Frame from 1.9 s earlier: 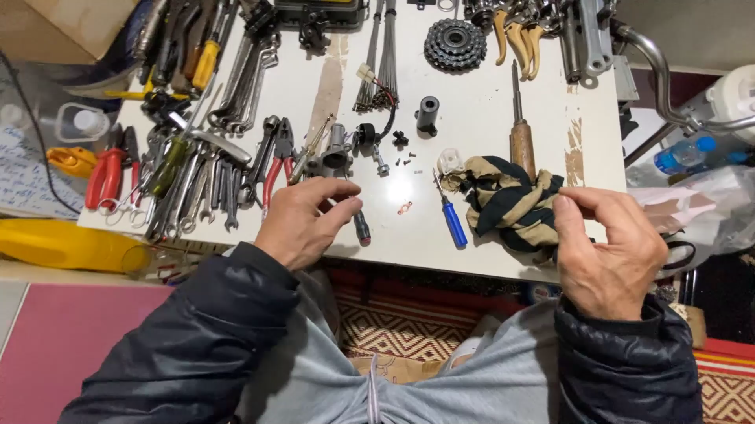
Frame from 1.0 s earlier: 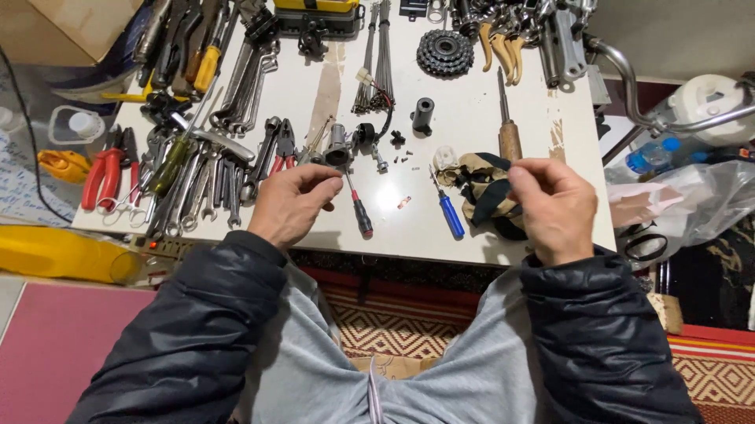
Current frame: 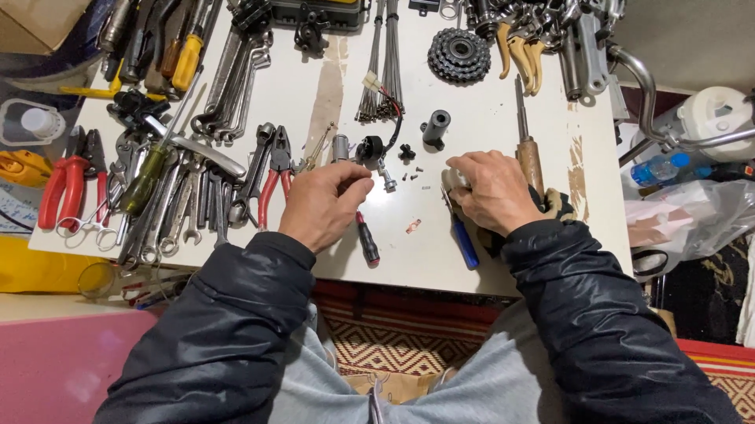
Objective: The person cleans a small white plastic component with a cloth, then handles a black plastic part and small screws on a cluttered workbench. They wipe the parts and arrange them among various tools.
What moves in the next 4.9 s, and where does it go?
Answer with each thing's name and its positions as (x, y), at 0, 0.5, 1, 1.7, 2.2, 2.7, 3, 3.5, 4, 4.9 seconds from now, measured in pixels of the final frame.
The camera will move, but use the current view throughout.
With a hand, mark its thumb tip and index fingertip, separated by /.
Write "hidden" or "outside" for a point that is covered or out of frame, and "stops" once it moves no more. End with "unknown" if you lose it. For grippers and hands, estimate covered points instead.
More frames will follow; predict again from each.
small white plastic cylindrical component: (454, 180) (455, 165) (442, 187) (445, 184) (465, 194) (503, 223) (516, 234) (502, 218) (499, 219) (506, 215)
black and tan striped cloth: (531, 214) (531, 214) (531, 214) (531, 214) (518, 221) (559, 222) (534, 250) (541, 245) (524, 258) (531, 259)
left hand: (366, 180)/(371, 172) (392, 182)/(386, 166) (437, 202)/(431, 163) (445, 196)/(447, 166) (464, 194)/(459, 166) (499, 219)/(498, 199) (518, 240)/(510, 215) (500, 224)/(490, 197) (497, 211)/(497, 201) (512, 218)/(504, 193)
right hand: (458, 194)/(449, 165) (470, 160)/(459, 144) (455, 171)/(431, 170) (449, 174)/(433, 164) (507, 257)/(528, 220) (568, 239)/(580, 217) (528, 246)/(539, 218) (557, 227)/(559, 205) (510, 242)/(505, 215) (533, 237)/(518, 223)

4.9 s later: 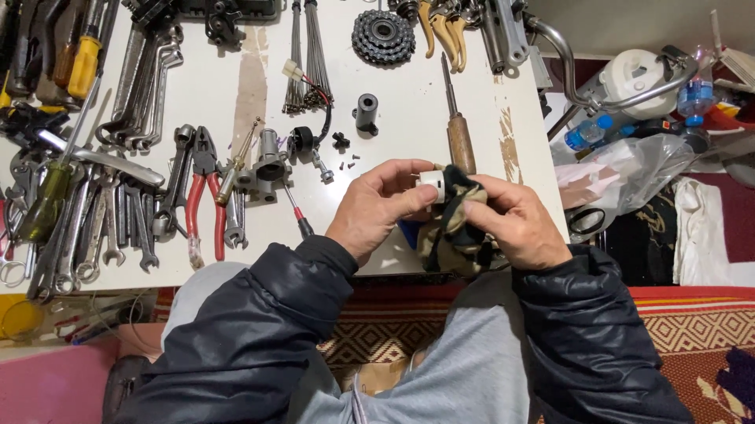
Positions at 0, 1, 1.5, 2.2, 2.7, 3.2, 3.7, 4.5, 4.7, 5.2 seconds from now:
small white plastic cylindrical component: (431, 186) (441, 190) (437, 191) (438, 183) (428, 183) (420, 171) (434, 190) (431, 201) (428, 196) (436, 192)
black and tan striped cloth: (457, 226) (452, 236) (447, 241) (449, 235) (448, 230) (458, 214) (452, 234) (453, 225) stops
left hand: (436, 189)/(430, 165) (448, 205)/(440, 171) (441, 201)/(437, 173) (436, 190)/(429, 165) (434, 193)/(425, 162) (423, 187)/(416, 149) (435, 208)/(440, 168) (443, 213)/(443, 172) (437, 209)/(436, 169) (445, 207)/(434, 175)
right hand: (459, 205)/(444, 193) (454, 213)/(446, 200) (447, 219)/(441, 203) (442, 205)/(438, 192) (441, 204)/(440, 191) (470, 183)/(467, 172) (443, 199)/(445, 193) (449, 186)/(450, 172) (443, 191)/(445, 174) (450, 189)/(456, 175)

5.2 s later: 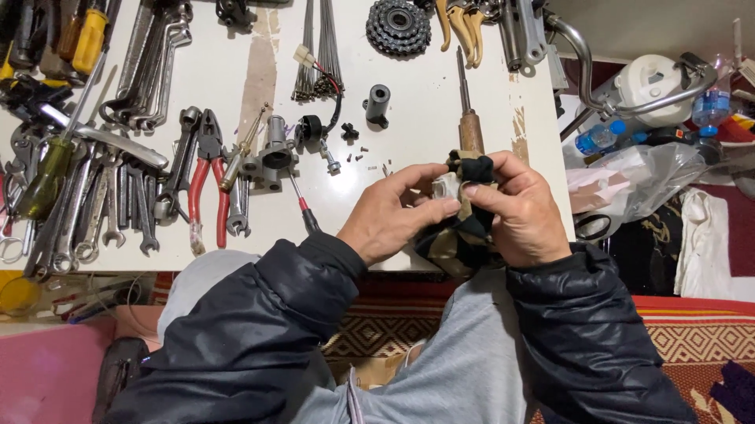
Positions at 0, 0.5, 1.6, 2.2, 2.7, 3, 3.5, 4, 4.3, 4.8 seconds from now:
small white plastic cylindrical component: (446, 188) (442, 194) (453, 190) (444, 186) (423, 170) (439, 187) (440, 194) (440, 196) (442, 202) (440, 193)
left hand: (455, 204)/(444, 170) (446, 213)/(446, 172) (451, 223)/(451, 165) (447, 214)/(452, 161) (429, 192)/(414, 140) (441, 208)/(441, 160) (443, 215)/(447, 168) (442, 217)/(448, 171) (439, 221)/(448, 178) (442, 215)/(444, 173)
right hand: (460, 186)/(468, 172) (458, 189)/(465, 174) (469, 189)/(480, 170) (468, 182)/(476, 172) (475, 180)/(482, 166) (466, 185)/(476, 171) (457, 197)/(473, 191) (457, 199)/(473, 193) (461, 196)/(474, 193) (475, 182)/(486, 172)

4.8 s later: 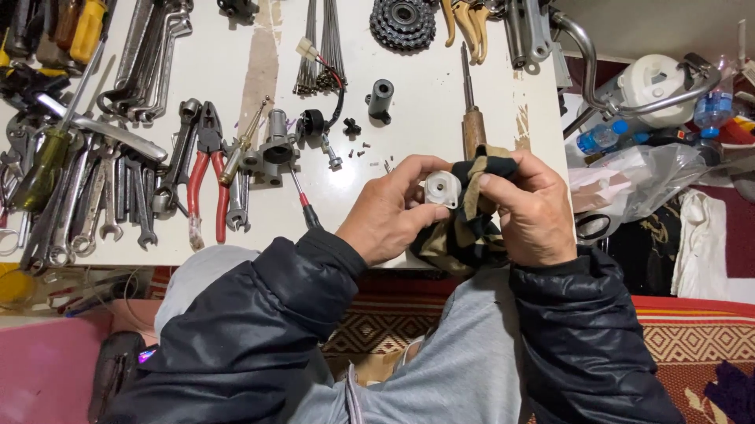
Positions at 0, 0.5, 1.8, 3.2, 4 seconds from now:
small white plastic cylindrical component: (441, 190) (441, 190) (440, 205) (438, 202) (434, 195)
black and tan striped cloth: (468, 216) (466, 221) (456, 226) stops
right hand: (477, 178)/(488, 169) (461, 190)/(474, 179) (463, 200)/(465, 189) (451, 198)/(456, 184) (454, 191)/(463, 177)

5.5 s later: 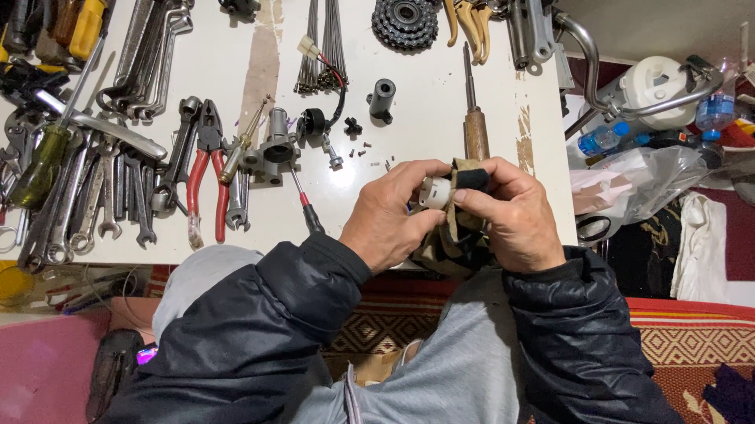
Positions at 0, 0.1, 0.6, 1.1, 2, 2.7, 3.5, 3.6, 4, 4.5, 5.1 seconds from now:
small white plastic cylindrical component: (435, 193) (434, 196) (433, 197) (426, 186) (418, 176) (410, 187) (407, 206) (404, 208) (407, 209) (409, 206) (411, 203)
black and tan striped cloth: (461, 224) (461, 224) (456, 231) (477, 211) (488, 205) (479, 210) (497, 197) stops
left hand: (441, 214)/(445, 167) (441, 216)/(448, 169) (436, 211)/(449, 170) (436, 206)/(431, 161) (414, 190)/(421, 154) (406, 205)/(411, 161) (413, 222)/(405, 174) (411, 223)/(405, 175) (412, 224)/(412, 180) (413, 219)/(414, 177) (415, 216)/(415, 175)
right hand: (450, 191)/(462, 179) (453, 192)/(463, 181) (452, 197)/(462, 186) (507, 162)/(521, 154) (532, 151)/(534, 154) (540, 158)/(561, 153) (403, 227)/(425, 188) (399, 230)/(422, 191) (399, 231)/(425, 198) (400, 226)/(427, 198) (406, 222)/(427, 194)

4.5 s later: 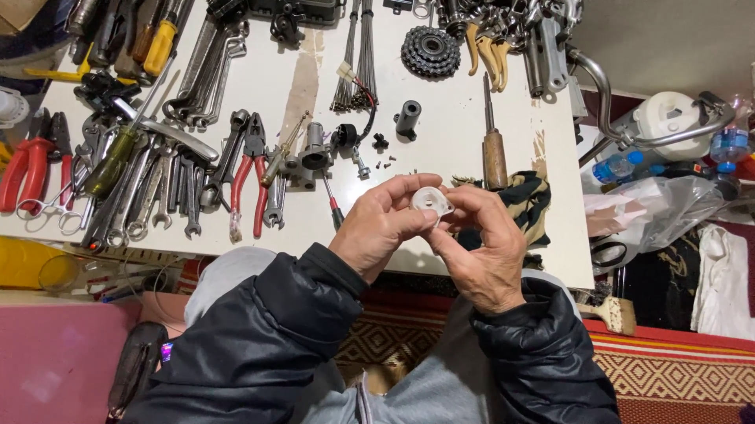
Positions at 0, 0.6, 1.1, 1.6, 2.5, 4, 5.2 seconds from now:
small white plastic cylindrical component: (431, 204) (432, 202) (429, 198) (408, 205) (398, 212) stops
left hand: (434, 214)/(435, 180) (435, 213)/(437, 178) (432, 209)/(435, 178) (416, 219)/(413, 189) (399, 228)/(404, 196) (402, 235)/(401, 204) (400, 239)/(401, 204)
right hand: (422, 220)/(447, 196) (427, 218)/(447, 194) (425, 215)/(443, 190) (411, 217)/(420, 184) (411, 226)/(406, 190) (407, 221)/(399, 194) (409, 220)/(399, 191)

